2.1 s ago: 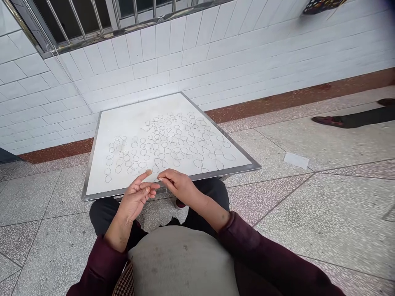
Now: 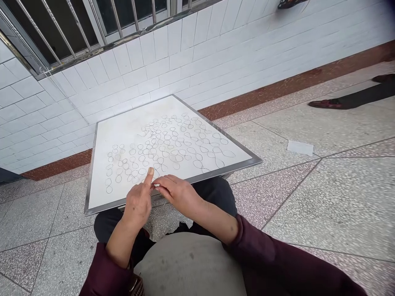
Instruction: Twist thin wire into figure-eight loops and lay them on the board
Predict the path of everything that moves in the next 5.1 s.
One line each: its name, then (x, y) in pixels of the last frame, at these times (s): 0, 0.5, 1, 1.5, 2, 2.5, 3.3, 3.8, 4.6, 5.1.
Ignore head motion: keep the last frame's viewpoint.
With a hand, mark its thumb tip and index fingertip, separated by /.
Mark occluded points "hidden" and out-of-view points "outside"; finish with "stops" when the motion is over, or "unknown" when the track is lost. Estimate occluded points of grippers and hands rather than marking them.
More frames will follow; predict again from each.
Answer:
thin metal wire piece: (153, 187) (154, 186) (155, 183) (152, 187) (142, 193) (136, 201) (147, 189) (149, 185) (142, 192) (143, 189)
left hand: (150, 189)/(151, 170) (156, 190)/(153, 170) (153, 192)/(154, 174) (147, 189)/(143, 172) (138, 189)/(126, 174) (131, 188)/(120, 175) (140, 197)/(136, 178) (135, 190)/(126, 180) (135, 189)/(123, 179) (139, 189)/(125, 180)
right hand: (158, 187)/(153, 188) (156, 186)/(156, 189) (156, 183)/(158, 187) (156, 182)/(156, 188) (150, 196)/(146, 201) (143, 214)/(141, 219) (151, 187)/(155, 188) (158, 180)/(157, 180) (152, 196)/(146, 198) (149, 194)/(146, 196)

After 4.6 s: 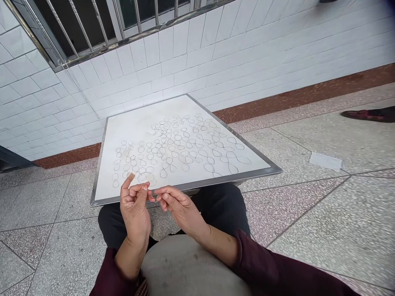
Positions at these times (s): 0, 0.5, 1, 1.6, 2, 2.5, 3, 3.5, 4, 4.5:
thin metal wire piece: (151, 188) (152, 186) (154, 187) (154, 189) (155, 191) (157, 194) (155, 193) (154, 193) (155, 195) (156, 198)
left hand: (145, 185)/(132, 174) (148, 186)/(135, 175) (150, 187)/(138, 175) (149, 187)/(139, 177) (150, 188)/(142, 178) (154, 191)/(146, 180) (149, 191)/(149, 182) (150, 191)/(151, 185) (153, 193)/(152, 185) (153, 195)/(153, 189)
right hand: (162, 194)/(155, 195) (159, 191)/(156, 193) (160, 190)/(155, 194) (157, 191)/(160, 185) (157, 192)/(159, 189) (158, 195)/(161, 193) (158, 192)/(161, 192) (156, 195)/(160, 194) (156, 196)/(160, 195) (156, 198)/(159, 197)

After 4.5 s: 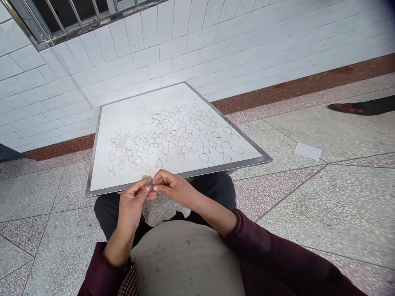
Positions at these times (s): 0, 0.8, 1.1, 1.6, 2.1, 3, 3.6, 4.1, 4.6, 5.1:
left hand: (150, 185)/(149, 178) (144, 181)/(140, 174) (146, 182)/(142, 175) (146, 181)/(143, 175) (152, 186)/(151, 177) (146, 184)/(149, 177) (149, 185)/(148, 172) (155, 190)/(154, 176) (152, 188)/(151, 175) (156, 194)/(149, 174)

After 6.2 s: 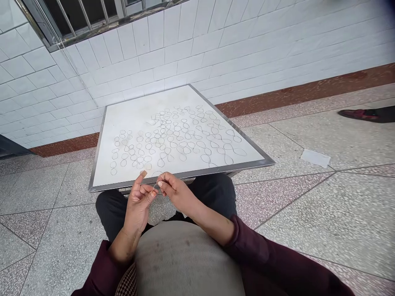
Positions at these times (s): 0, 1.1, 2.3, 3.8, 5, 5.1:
left hand: (155, 191)/(146, 173) (152, 187)/(148, 172) (154, 188)/(153, 178) (151, 187)/(148, 175) (148, 186)/(147, 177) (146, 185)/(146, 177)
right hand: (158, 181)/(159, 185) (155, 187)/(156, 191) (154, 193)/(155, 186) (156, 183)/(154, 178) (156, 187)/(153, 187) (155, 188)/(152, 188)

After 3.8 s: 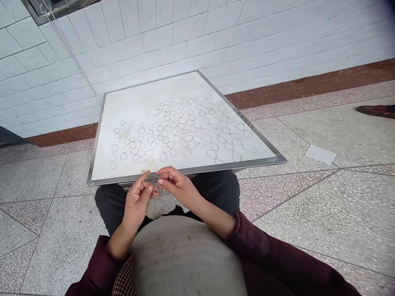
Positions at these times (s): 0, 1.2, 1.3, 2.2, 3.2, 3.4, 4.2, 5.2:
thin metal wire piece: (154, 182) (152, 184) (152, 184) (150, 187) (148, 189) (149, 189) (149, 183) (149, 185)
right hand: (159, 181)/(156, 175) (158, 184)/(155, 184) (157, 185)/(153, 185) (157, 190)/(150, 191) (154, 194)/(150, 190) (155, 194)/(149, 191) (155, 190)/(152, 183) (155, 187)/(153, 186)

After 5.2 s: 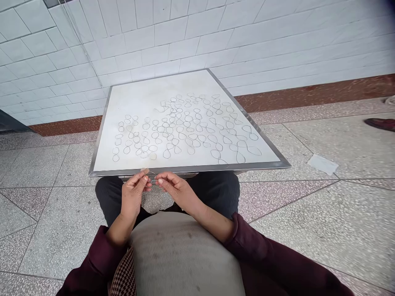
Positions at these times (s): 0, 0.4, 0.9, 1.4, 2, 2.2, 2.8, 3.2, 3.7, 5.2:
left hand: (149, 176)/(148, 171) (150, 176)/(150, 170) (156, 182)/(153, 172) (158, 183)/(155, 173) (157, 183)/(153, 174) stops
right hand: (158, 180)/(155, 180) (157, 179)/(157, 183) (160, 176)/(159, 178) (158, 178)/(159, 180) (159, 182)/(158, 174) (161, 181)/(157, 175) (159, 181)/(157, 184) (156, 182)/(153, 185) (157, 178)/(156, 170) (155, 185)/(150, 175)

